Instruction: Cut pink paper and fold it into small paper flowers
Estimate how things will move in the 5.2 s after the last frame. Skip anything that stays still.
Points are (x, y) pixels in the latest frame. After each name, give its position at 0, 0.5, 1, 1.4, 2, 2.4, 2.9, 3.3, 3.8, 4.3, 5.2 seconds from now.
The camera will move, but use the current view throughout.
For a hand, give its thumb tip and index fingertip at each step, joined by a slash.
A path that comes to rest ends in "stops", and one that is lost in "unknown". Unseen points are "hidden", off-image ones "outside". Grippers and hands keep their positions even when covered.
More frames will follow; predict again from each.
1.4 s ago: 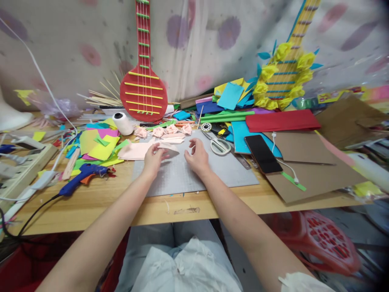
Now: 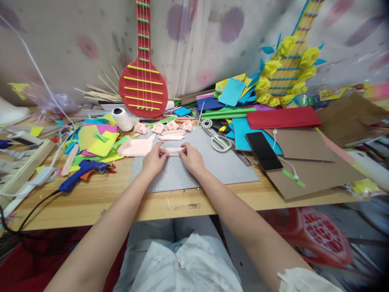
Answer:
left hand: (167, 153)/(164, 142) (168, 152)/(162, 143) (167, 153)/(162, 143) (168, 153)/(168, 153) (166, 155)/(169, 154) (161, 153)/(165, 148) (170, 150)/(166, 150) (171, 154)/(168, 154) (168, 157)/(173, 156) (173, 159)/(175, 155) (178, 148)/(178, 151)

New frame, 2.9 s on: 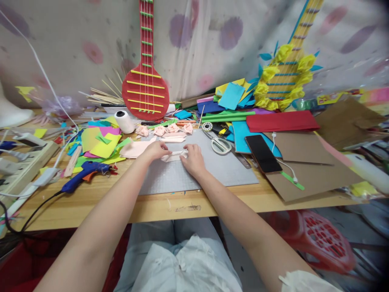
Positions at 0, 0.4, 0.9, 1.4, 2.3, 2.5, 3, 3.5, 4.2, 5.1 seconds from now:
left hand: (171, 153)/(167, 152) (172, 156)/(169, 155) (170, 159)/(174, 158) (174, 161)/(176, 157) (180, 150)/(179, 153) (178, 151)/(178, 154) (178, 152)/(177, 155) (177, 150)/(175, 154) (173, 150)/(171, 153) (172, 150)/(171, 153)
right hand: (183, 155)/(183, 149) (180, 156)/(180, 147) (185, 155)/(182, 154) (182, 158)/(182, 156) (180, 153)/(184, 151) (180, 153)/(184, 151) (180, 154)/(183, 152) (177, 153)/(181, 152) (180, 155)/(181, 157) (175, 156)/(178, 159)

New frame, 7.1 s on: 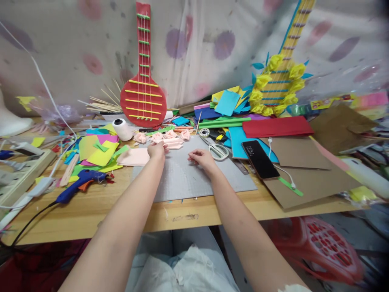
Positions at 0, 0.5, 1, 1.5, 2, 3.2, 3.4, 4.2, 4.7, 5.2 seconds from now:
pink paper sheet: hidden hidden (141, 156) (141, 156) (166, 157) (172, 161) stops
left hand: (164, 142)/(160, 140) (152, 147)/(149, 144) (148, 164)/(145, 160) (141, 159)/(141, 160) (171, 163)/(172, 163) (160, 164)/(157, 157) (161, 162)/(155, 153) (160, 162)/(158, 157) (167, 163)/(164, 161) (166, 165)/(163, 162)
right hand: (187, 154)/(189, 156) (187, 156)/(188, 157) (186, 158)/(186, 159) (186, 158)/(185, 159) (183, 164)/(180, 148) (185, 161)/(185, 158) (185, 161)/(186, 151) (186, 160)/(188, 155) (183, 159)/(185, 158) (184, 161)/(185, 158)

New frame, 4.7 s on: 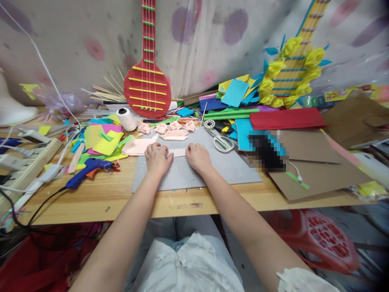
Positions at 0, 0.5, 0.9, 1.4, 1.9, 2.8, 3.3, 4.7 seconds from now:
pink paper sheet: (176, 152) (177, 152) (175, 152) (176, 153) (172, 159) (173, 149) stops
left hand: (171, 154)/(168, 152) (170, 156)/(167, 152) (159, 158)/(162, 146) (160, 157)/(164, 151) (161, 154)/(165, 150) (165, 156)/(160, 146) (164, 158)/(166, 157) (168, 158)/(165, 156)
right hand: (187, 150)/(189, 150) (188, 152)/(189, 150) (193, 151)/(189, 148) (192, 153)/(190, 142) (182, 157)/(177, 157) (174, 160)/(174, 160) (174, 156)/(177, 157) (178, 156)/(177, 152)

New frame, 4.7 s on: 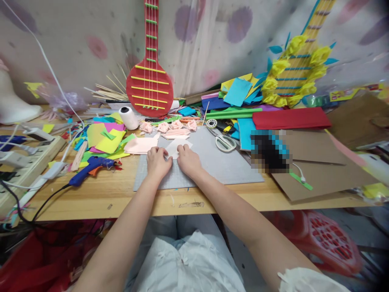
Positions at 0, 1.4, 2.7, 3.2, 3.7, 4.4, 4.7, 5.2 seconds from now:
left hand: (170, 157)/(167, 155) (165, 155)/(171, 149) (176, 159)/(175, 159) (176, 156)/(173, 157) (176, 156)/(173, 158) (176, 157)/(175, 155) (169, 157)/(175, 155) (172, 159)/(175, 148)

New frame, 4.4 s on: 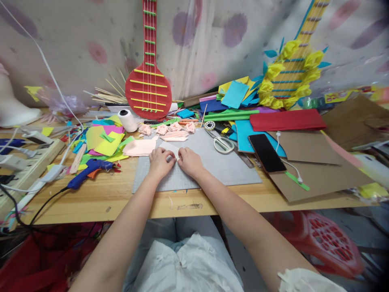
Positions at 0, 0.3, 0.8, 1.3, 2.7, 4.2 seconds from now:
left hand: (174, 159)/(174, 157) (168, 158)/(173, 157) (170, 161)/(173, 150) (161, 157)/(162, 144) (168, 155)/(176, 149) (175, 154)/(174, 150)
right hand: (180, 158)/(179, 155) (183, 158)/(180, 155) (186, 155)/(173, 150) (189, 151)/(183, 148) (182, 162)/(175, 161) (181, 164)/(175, 164)

